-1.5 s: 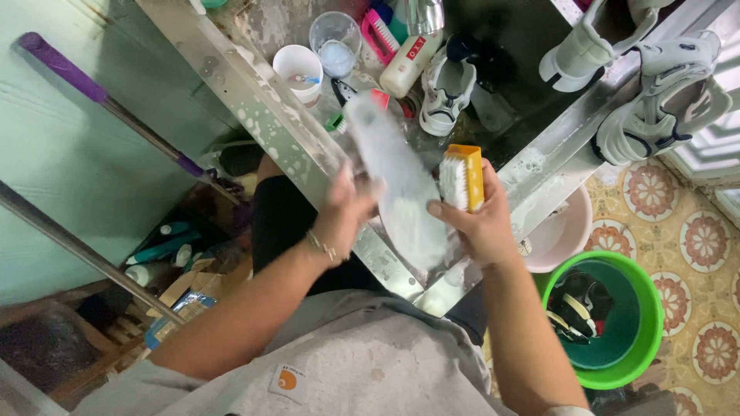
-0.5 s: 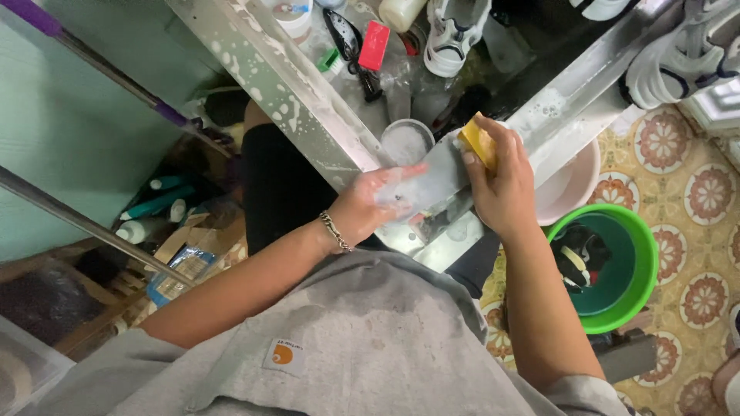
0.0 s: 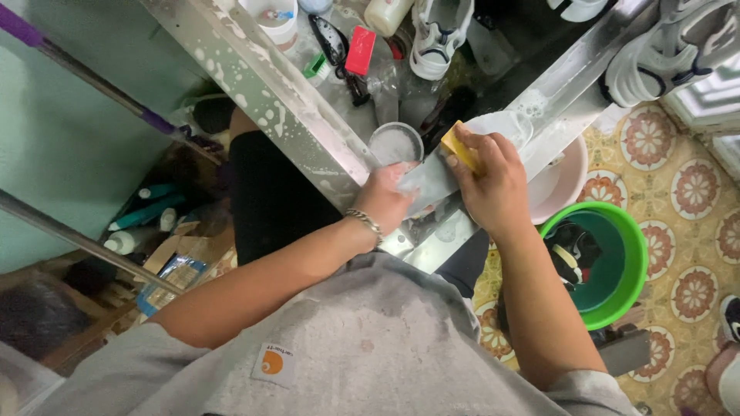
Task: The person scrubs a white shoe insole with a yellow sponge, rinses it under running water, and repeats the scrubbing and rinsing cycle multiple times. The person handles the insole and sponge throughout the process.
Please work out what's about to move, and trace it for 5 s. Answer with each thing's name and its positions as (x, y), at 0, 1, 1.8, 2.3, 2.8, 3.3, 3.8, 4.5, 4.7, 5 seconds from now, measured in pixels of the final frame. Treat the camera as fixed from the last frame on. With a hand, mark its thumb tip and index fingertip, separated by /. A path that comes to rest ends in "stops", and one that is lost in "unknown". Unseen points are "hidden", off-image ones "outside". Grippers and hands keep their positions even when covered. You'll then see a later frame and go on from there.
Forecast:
white shoe insole: (453, 165) (506, 131) (514, 129) (513, 130) (508, 138) (507, 137) (504, 139) (505, 133) (493, 133) (493, 132)
yellow scrub brush: (462, 148) (478, 124) (475, 132) (484, 135) (514, 142) (550, 129) (553, 139) (476, 163) (508, 143) (469, 161)
left hand: (425, 191)/(419, 168) (462, 188)/(474, 178) (453, 194)/(472, 176) (448, 201)/(469, 176) (442, 196)/(469, 177) (445, 195)/(467, 181) (450, 195)/(463, 183) (436, 192)/(452, 180) (438, 192)/(441, 193) (436, 197)/(429, 198)
right hand: (451, 156)/(460, 140) (488, 137)/(489, 129) (489, 144)/(488, 131) (496, 154)/(489, 137) (499, 167)/(501, 153) (532, 151)/(532, 145) (527, 158)/(533, 146) (484, 177)/(491, 174) (489, 173)/(490, 166) (473, 178)/(476, 164)

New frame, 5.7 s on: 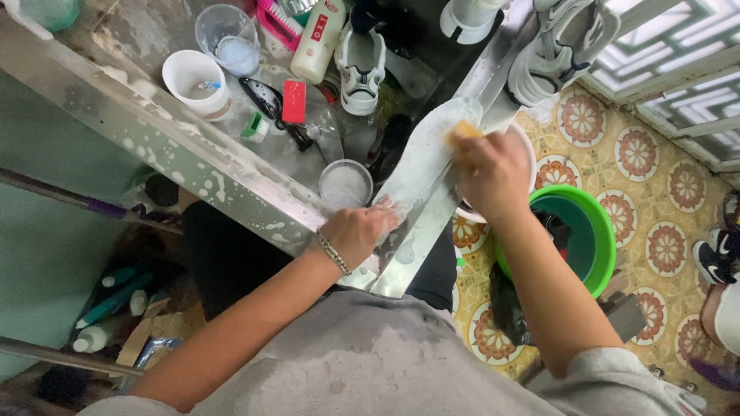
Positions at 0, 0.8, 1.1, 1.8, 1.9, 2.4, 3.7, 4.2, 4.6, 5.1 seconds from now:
white shoe insole: (425, 157) (411, 197) (408, 199) (414, 185) (413, 183) (412, 182) (398, 191) (403, 179) (403, 188) (397, 190)
yellow scrub brush: (465, 140) (469, 168) (482, 137) (446, 148) (447, 139) (458, 140) (426, 163) (406, 196) (440, 144) (423, 155)
left hand: (391, 226)/(390, 228) (438, 239)/(416, 175) (398, 221)/(405, 175) (415, 212)/(403, 183) (415, 211)/(403, 181) (411, 214)/(401, 185) (404, 217)/(369, 150) (407, 218)/(368, 151) (404, 216)/(369, 140) (402, 216)/(365, 140)
right hand: (453, 163)/(449, 148) (449, 216)/(446, 155) (458, 178)/(463, 119) (442, 162)/(438, 147) (441, 170)/(440, 156) (445, 166)/(444, 157) (431, 180)/(429, 169) (422, 204)/(419, 198) (430, 168)/(430, 159) (428, 169)/(426, 161)

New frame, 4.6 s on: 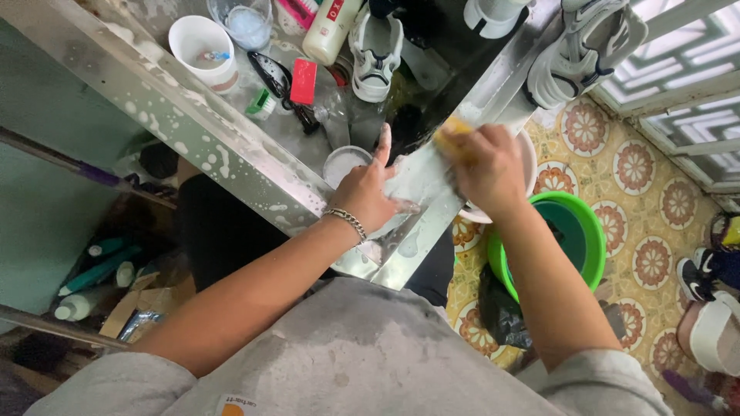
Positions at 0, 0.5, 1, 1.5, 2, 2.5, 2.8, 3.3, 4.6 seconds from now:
white shoe insole: (414, 179) (408, 180) (416, 164) (406, 179) (416, 175) (417, 174) (416, 174) (416, 176) (406, 178)
yellow scrub brush: (454, 138) (436, 147) (414, 179) (429, 173) (463, 143) (460, 130) (464, 129) (455, 146) (445, 165)
left hand: (412, 208)/(383, 127) (411, 208)/(379, 126) (412, 208)/(381, 132) (411, 207)/(384, 133) (416, 210)/(385, 134) (415, 209)/(380, 130) (414, 209)/(380, 128) (417, 212)/(390, 146) (372, 220)/(360, 178)
right hand: (442, 161)/(443, 152) (439, 162)/(439, 153) (427, 189)/(419, 180) (426, 196)/(427, 180) (439, 177)/(445, 171) (441, 154)/(441, 142) (448, 149)/(447, 140) (451, 168)/(447, 151) (437, 177)/(439, 162)

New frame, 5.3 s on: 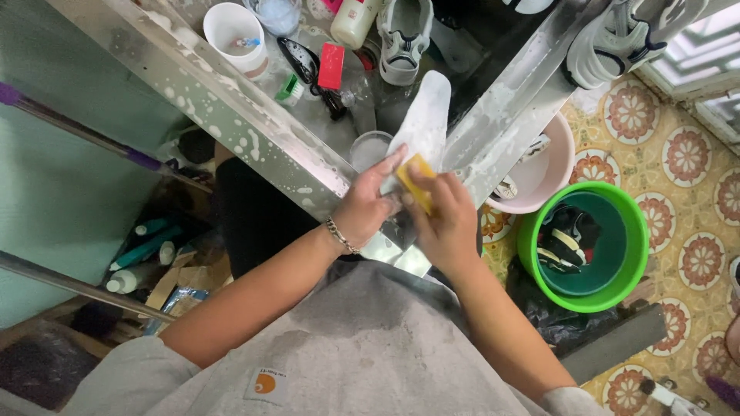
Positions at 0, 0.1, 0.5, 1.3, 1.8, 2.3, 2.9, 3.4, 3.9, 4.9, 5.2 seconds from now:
white shoe insole: (421, 133) (421, 131) (401, 139) (330, 53) (352, 8) outside outside outside stops
yellow scrub brush: (417, 181) (424, 183) (438, 159) (463, 132) (468, 123) (473, 116) (478, 112) (480, 110) (486, 100) (402, 177) (397, 192)
white shoe insole: (361, 106) (361, 106) (361, 106) (361, 106) (361, 106) (361, 106) (361, 106) hidden hidden (369, 170) (382, 150)
left hand: (398, 198)/(406, 145) (397, 200)/(400, 144) (389, 203)/(389, 143) (324, 88)/(320, 43) (342, 30)/(340, 3) outside outside (366, 121)/(359, 118) (381, 107)/(377, 118) (388, 206)/(376, 139) (388, 213)/(393, 149)
right hand: (408, 194)/(414, 175) (414, 193)/(419, 174) (416, 183)/(421, 174) (450, 142)/(462, 116) (455, 133)/(469, 108) (459, 124)/(474, 101) (461, 118)/(481, 96) (467, 115)/(487, 92) (473, 106)/(493, 85) (399, 189)/(403, 166) (396, 203)/(398, 183)

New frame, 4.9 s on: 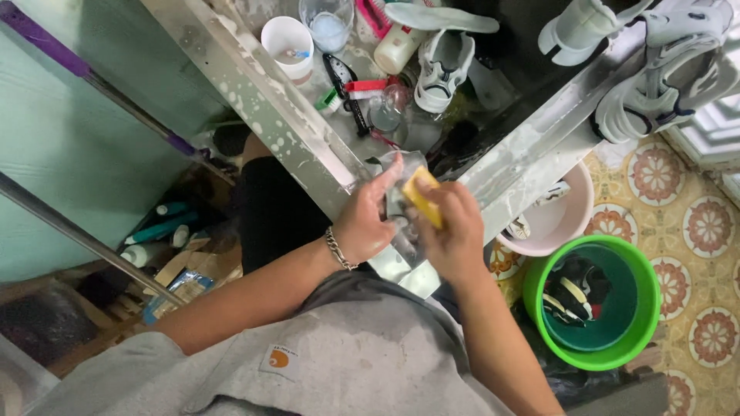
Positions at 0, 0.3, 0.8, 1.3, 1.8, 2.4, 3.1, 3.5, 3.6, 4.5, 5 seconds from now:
yellow scrub brush: (423, 196) (416, 210) (416, 218) (411, 204) (397, 178) (368, 193) (389, 175) (380, 181) (381, 169) (354, 193) (353, 182)
white shoe insole: (393, 185) (408, 168) (416, 188) (409, 175) (375, 156) (358, 157) (351, 149) stops
left hand: (404, 222)/(404, 157) (403, 229)/(417, 169) (416, 237)/(416, 170) (402, 215)/(401, 148) (377, 192)/(368, 132) (374, 198)/(358, 142) (369, 204)/(353, 146) (361, 208)/(352, 148) (362, 210)/(354, 148) (367, 217)/(358, 149) (358, 213)/(353, 147)
right hand: (418, 207)/(425, 186) (414, 220)/(419, 201) (416, 227)/(422, 208) (407, 216)/(412, 196) (389, 194)/(388, 174) (370, 204)/(373, 188) (382, 200)/(377, 188) (376, 198)/(378, 182) (371, 195)/(372, 180) (360, 200)/(362, 187) (357, 193)/(357, 176)

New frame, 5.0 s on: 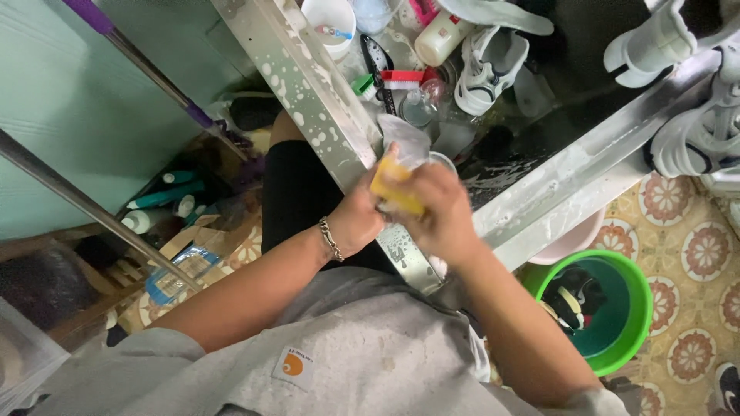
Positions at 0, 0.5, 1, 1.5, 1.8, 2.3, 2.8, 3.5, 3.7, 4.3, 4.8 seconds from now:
yellow scrub brush: (397, 187) (408, 169) (450, 142) (430, 161) (419, 172) (400, 190) (418, 171) (406, 182) (383, 212) (414, 184) (462, 156)
white shoe insole: (401, 156) (397, 160) (402, 165) (392, 168) (388, 173) (403, 182) (395, 189) (399, 183) (405, 180) (396, 191) (400, 159)
left hand: (396, 219)/(398, 148) (397, 217)/(396, 142) (391, 220)/(399, 145) (384, 203)/(390, 155) (376, 228)/(371, 150) (387, 213)/(396, 187) (391, 213)/(401, 185) (393, 209)/(398, 185) (394, 218)/(402, 187) (394, 216)/(398, 181) (391, 195)/(383, 148)
right hand: (399, 199)/(403, 181) (400, 189)/(405, 175) (439, 163)/(447, 154) (423, 184)/(423, 174) (442, 176)/(426, 168) (393, 217)/(397, 192) (398, 197)/(404, 184) (400, 204)/(403, 188) (394, 217)/(393, 202) (400, 207)/(402, 189) (462, 156)/(468, 138)

